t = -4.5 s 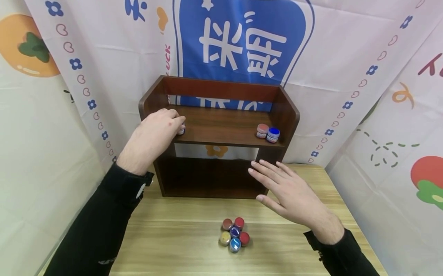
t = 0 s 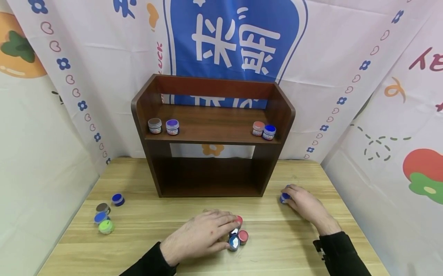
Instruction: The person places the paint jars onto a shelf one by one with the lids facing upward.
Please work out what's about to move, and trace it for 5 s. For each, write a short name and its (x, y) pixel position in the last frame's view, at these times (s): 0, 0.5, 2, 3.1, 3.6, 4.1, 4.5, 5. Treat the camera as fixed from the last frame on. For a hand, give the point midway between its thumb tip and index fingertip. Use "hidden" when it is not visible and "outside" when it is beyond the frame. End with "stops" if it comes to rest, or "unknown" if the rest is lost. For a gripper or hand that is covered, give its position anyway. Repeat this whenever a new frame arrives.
medium blue paint jar: (285, 199) (279, 195) (260, 169) (249, 135) (244, 128) stops
left hand: (230, 233) (226, 227) (212, 204) (203, 195) stops
right hand: (277, 196) (272, 192) (254, 168) (241, 132) (236, 126) (238, 126) (239, 126) (241, 139)

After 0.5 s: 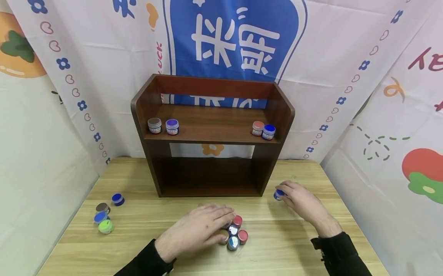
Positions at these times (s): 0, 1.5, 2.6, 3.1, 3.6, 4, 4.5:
medium blue paint jar: (279, 195) (259, 169) (249, 135) (244, 128) stops
left hand: (225, 227) (212, 204) (203, 195) stops
right hand: (272, 192) (253, 167) (241, 131) (236, 126) (238, 125) (238, 126) (241, 139)

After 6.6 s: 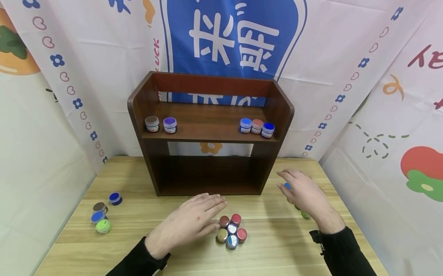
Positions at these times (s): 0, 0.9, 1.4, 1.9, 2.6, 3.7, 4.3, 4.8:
yellow paint jar: hidden hidden hidden (289, 198) (286, 199) (273, 194) (261, 184) (253, 173)
left hand: (217, 214) (223, 223) (223, 223) unknown
right hand: (272, 179) (281, 191) (283, 194) (280, 196) (277, 196) (264, 193) (254, 182) (245, 171)

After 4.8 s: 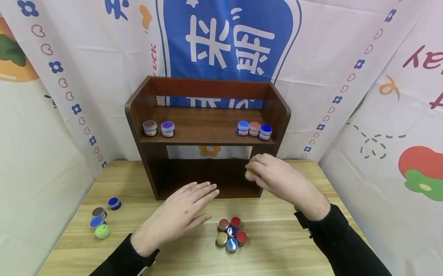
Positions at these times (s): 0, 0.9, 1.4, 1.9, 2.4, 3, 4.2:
yellow paint jar: (251, 175) (240, 146) (233, 132) (230, 125) (233, 127) stops
left hand: (209, 203) (201, 190) (198, 179) (198, 178) (198, 179) (196, 179) (183, 187)
right hand: (244, 173) (232, 146) (224, 130) (222, 123) (224, 125) (224, 127) (217, 172)

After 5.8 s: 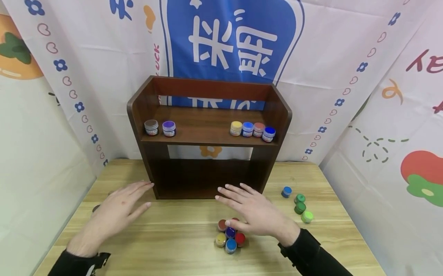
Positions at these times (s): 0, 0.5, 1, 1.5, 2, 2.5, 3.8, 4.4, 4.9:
dark blue paint jar: (114, 202) (114, 202) (114, 202) (114, 202) (115, 201) (121, 200) (155, 210) (162, 220) (162, 220)
left hand: (146, 193) (132, 190) (114, 190) (112, 201) (111, 197) (116, 198) (152, 212) (158, 221) (161, 216)

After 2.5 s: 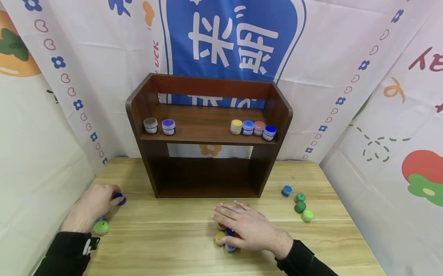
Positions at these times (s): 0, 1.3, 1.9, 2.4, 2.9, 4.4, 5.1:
dark blue paint jar: (120, 199) (154, 209) (161, 220) (162, 219) (163, 218) (172, 195) (179, 174)
left hand: (116, 197) (151, 211) (157, 220) (160, 214) (160, 219) (169, 194) (175, 174)

